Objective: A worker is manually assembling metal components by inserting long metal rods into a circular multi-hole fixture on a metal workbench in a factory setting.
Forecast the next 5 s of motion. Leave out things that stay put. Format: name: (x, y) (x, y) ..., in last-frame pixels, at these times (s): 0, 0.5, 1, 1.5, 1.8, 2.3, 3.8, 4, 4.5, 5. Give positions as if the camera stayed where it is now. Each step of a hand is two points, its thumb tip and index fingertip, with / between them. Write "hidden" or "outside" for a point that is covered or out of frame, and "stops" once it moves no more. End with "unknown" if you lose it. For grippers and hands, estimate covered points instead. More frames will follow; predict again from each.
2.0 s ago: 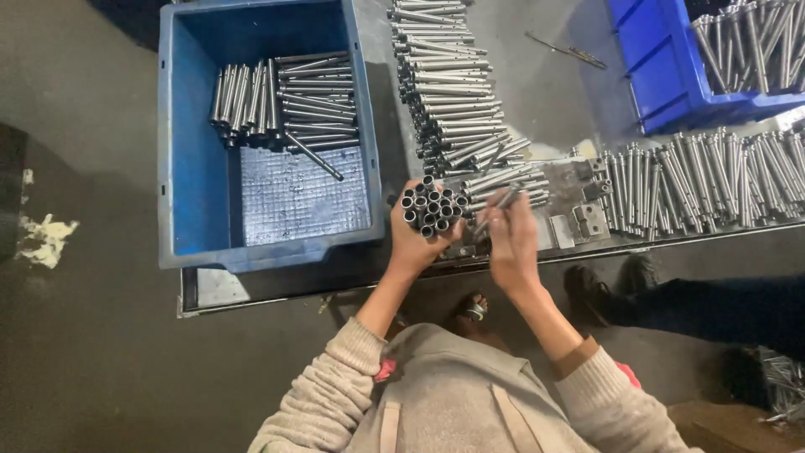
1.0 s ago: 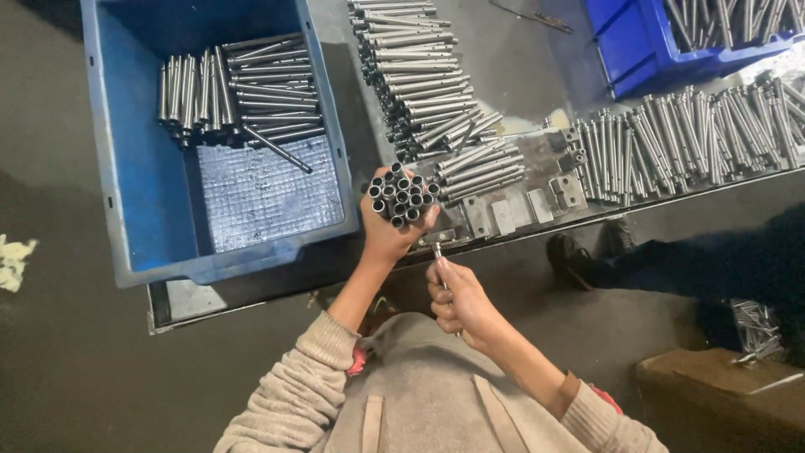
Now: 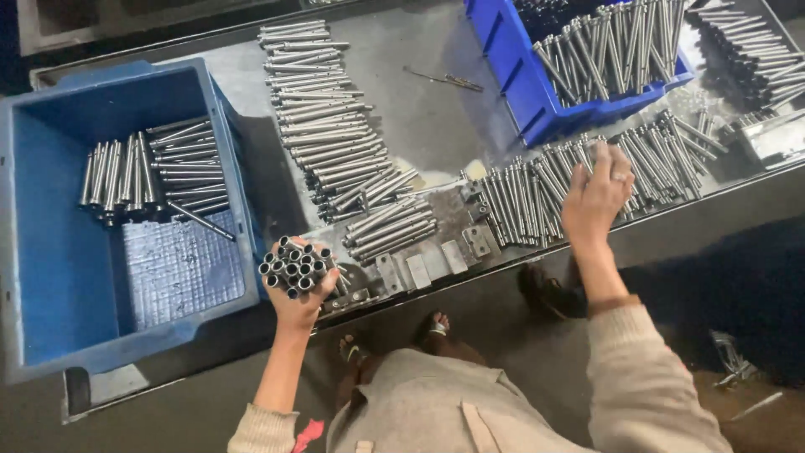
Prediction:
steel tube: hidden (334, 255) (361, 349) (358, 343) (427, 276) (588, 171) hidden hidden hidden hidden
steel tube: hidden hidden hidden hidden hidden hidden (340, 367) (413, 291) (454, 288) hidden
left hand: (345, 268)/(313, 247) (335, 275)/(313, 249) (328, 269)/(309, 259) (328, 271)/(304, 259) (344, 264)/(320, 250) (350, 263)/(327, 249) (332, 265)/(310, 244) (332, 264)/(311, 245) (334, 257)/(315, 240) (350, 269)/(325, 246)
right hand: (580, 167)/(596, 143) (333, 260)/(326, 253) (357, 314)/(344, 338) (349, 338)/(345, 339) (406, 284)/(409, 281) (567, 172)/(578, 154) (324, 360)/(329, 377) (403, 291)/(395, 281) (424, 302)/(425, 298) (390, 263)/(389, 234)

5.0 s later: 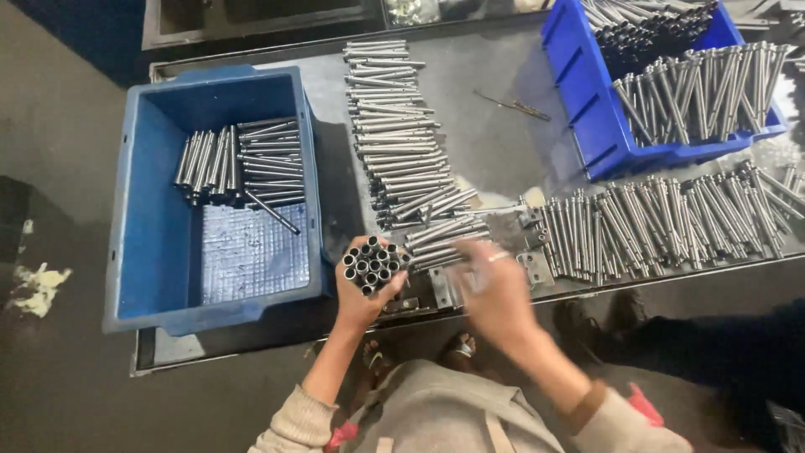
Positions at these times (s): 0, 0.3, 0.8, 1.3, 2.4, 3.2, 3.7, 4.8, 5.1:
bundle of steel tubes: (374, 264) (359, 255) (353, 253) (385, 266) (362, 255) (361, 256) (382, 271) (365, 260) (365, 260)
steel tube: hidden (433, 288) (394, 351) (449, 325) (419, 355) (467, 318) hidden hidden hidden
steel tube: hidden hidden hidden hidden hidden hidden (420, 281) (405, 355) (384, 354)
left hand: (412, 276)/(391, 250) (394, 263)/(376, 243) (383, 263)/(369, 243) (408, 276)/(395, 250) (393, 265)/(376, 243) (394, 260)/(373, 239) (408, 288)/(398, 263) (395, 274)/(384, 259) (393, 273)/(382, 255)
right hand: (448, 276)/(452, 248) (434, 291)/(421, 301) (392, 330)/(389, 360) (446, 319)/(432, 316) (412, 324)/(402, 347) (468, 318)/(478, 310) (414, 294)/(412, 273) (399, 317)/(392, 340) (379, 346)/(394, 379)

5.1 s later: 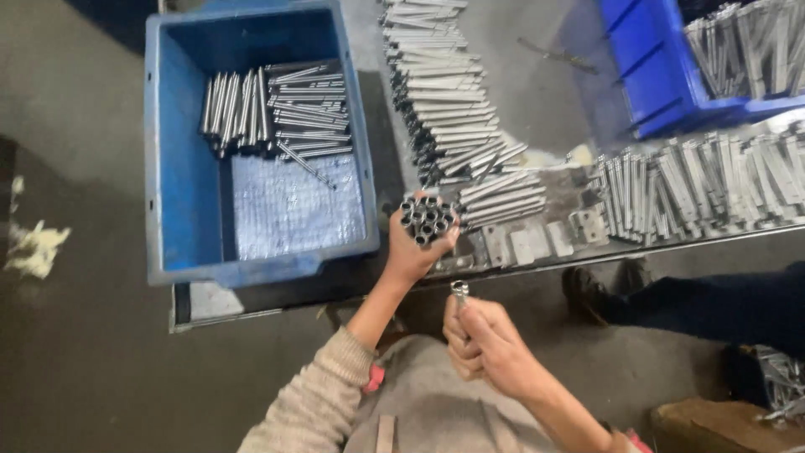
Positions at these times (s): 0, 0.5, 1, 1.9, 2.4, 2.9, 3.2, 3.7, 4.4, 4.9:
bundle of steel tubes: (426, 218) (424, 221) (422, 226) (426, 224) (425, 223) (429, 229) (426, 227) (431, 242) (411, 229) (429, 230)
steel tube: hidden hidden hidden (480, 225) (458, 316) (549, 244) (534, 245) hidden hidden hidden
steel tube: hidden hidden hidden hidden hidden hidden hidden hidden (462, 318) (497, 293)
right hand: (462, 304)/(472, 337) (457, 285)/(445, 301) (489, 222)/(488, 231) (477, 233)/(482, 234) (453, 286)/(451, 316) (537, 243)/(532, 231) (507, 250)/(507, 248) (704, 155)/(761, 128) (457, 278)/(453, 307) (494, 291)/(481, 287)

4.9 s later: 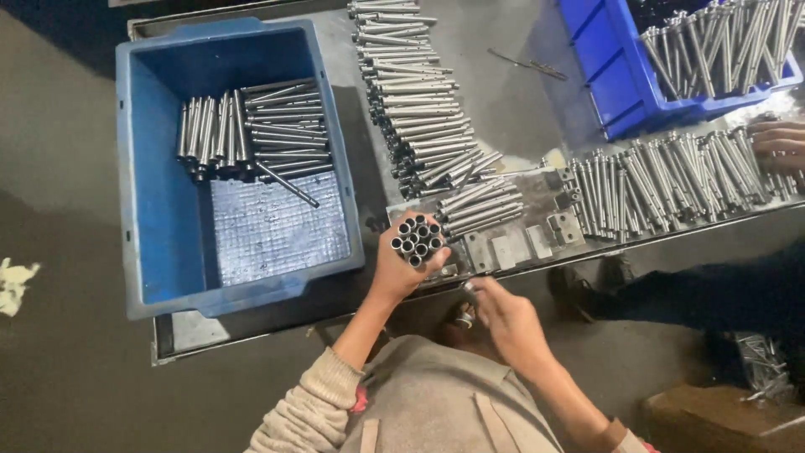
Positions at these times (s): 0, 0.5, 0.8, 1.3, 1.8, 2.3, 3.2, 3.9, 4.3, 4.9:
bundle of steel tubes: (416, 239) (421, 236) (420, 244) (409, 241) (413, 239) (421, 241) (411, 249) (405, 240) (401, 242) (409, 254)
steel tube: (485, 297) (526, 273) hidden hidden hidden hidden hidden hidden hidden hidden
steel tube: hidden hidden hidden (471, 259) (434, 331) (521, 252) hidden hidden hidden hidden
steel tube: hidden hidden hidden hidden hidden hidden (445, 242) (447, 324) (472, 256) hidden
left hand: (448, 247)/(436, 233) (454, 236)/(439, 215) (456, 239)/(450, 228) (441, 237)/(435, 231) (442, 243)/(435, 235) (453, 242)/(434, 208) (450, 254)/(438, 222) (440, 244)/(429, 229) (433, 241)/(422, 233) (443, 244)/(430, 244)
right hand: (482, 295)/(470, 291) (504, 286)/(509, 283) (674, 161)/(712, 142) (470, 267)/(458, 284) (427, 314)/(435, 348) (495, 262)/(499, 259) (441, 251)/(435, 246) (438, 287)/(435, 311) (478, 265)/(459, 256) (504, 148)/(488, 150)

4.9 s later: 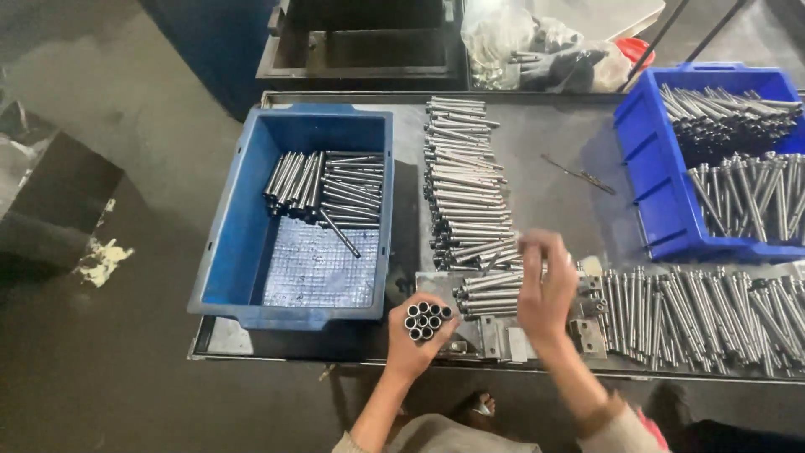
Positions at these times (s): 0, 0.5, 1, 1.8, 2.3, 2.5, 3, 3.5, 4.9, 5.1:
bundle of steel tubes: (425, 320) (424, 307) (422, 310) (434, 309) (430, 311) (435, 312) (421, 305) (435, 304) (426, 304) (434, 318)
steel tube: hidden (451, 392) (445, 403) (559, 385) hidden hidden hidden hidden hidden hidden
steel tube: hidden hidden hidden hidden hidden (470, 320) (444, 399) (536, 346) hidden hidden
left hand: (458, 318)/(446, 315) (453, 314)/(444, 302) (455, 316)/(444, 303) (461, 306)/(463, 306) (458, 312)/(450, 299) (472, 318)/(459, 306) (451, 312)/(440, 307) (460, 307)/(455, 304) (451, 299)/(446, 299) (461, 317)/(453, 303)
right hand: (531, 246)/(517, 244) (454, 367)/(432, 380) (443, 366)/(428, 388) (525, 387)/(523, 381) (652, 296)/(664, 273) (465, 327)/(458, 308) (442, 361)/(433, 386) (509, 342)/(510, 336) (699, 286)/(739, 280) (483, 335)/(486, 306)

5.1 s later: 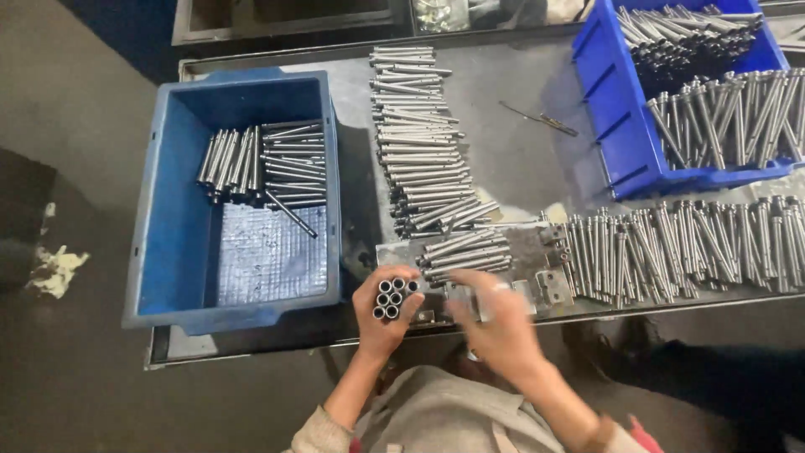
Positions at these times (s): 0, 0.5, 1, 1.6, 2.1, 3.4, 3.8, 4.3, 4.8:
bundle of steel tubes: (392, 297) (379, 287) (379, 282) (396, 283) (390, 291) (382, 281) stops
steel tube: hidden (421, 365) (419, 372) (504, 313) (666, 258) hidden hidden hidden hidden
left hand: (420, 293)/(412, 279) (409, 280)/(407, 285) (404, 277)/(407, 282) (427, 274)/(425, 270) (418, 276)/(421, 276) (408, 272)/(415, 259) (407, 271)/(412, 253) (396, 268)/(402, 251) (404, 269)/(412, 255)
right hand: (450, 304)/(450, 273) (418, 326)/(411, 355) (417, 332)/(413, 363) (478, 321)/(481, 316) (646, 246)/(652, 237) (417, 335)/(414, 366) (417, 328)/(414, 362) (403, 349)/(402, 381) (413, 334)/(417, 369)

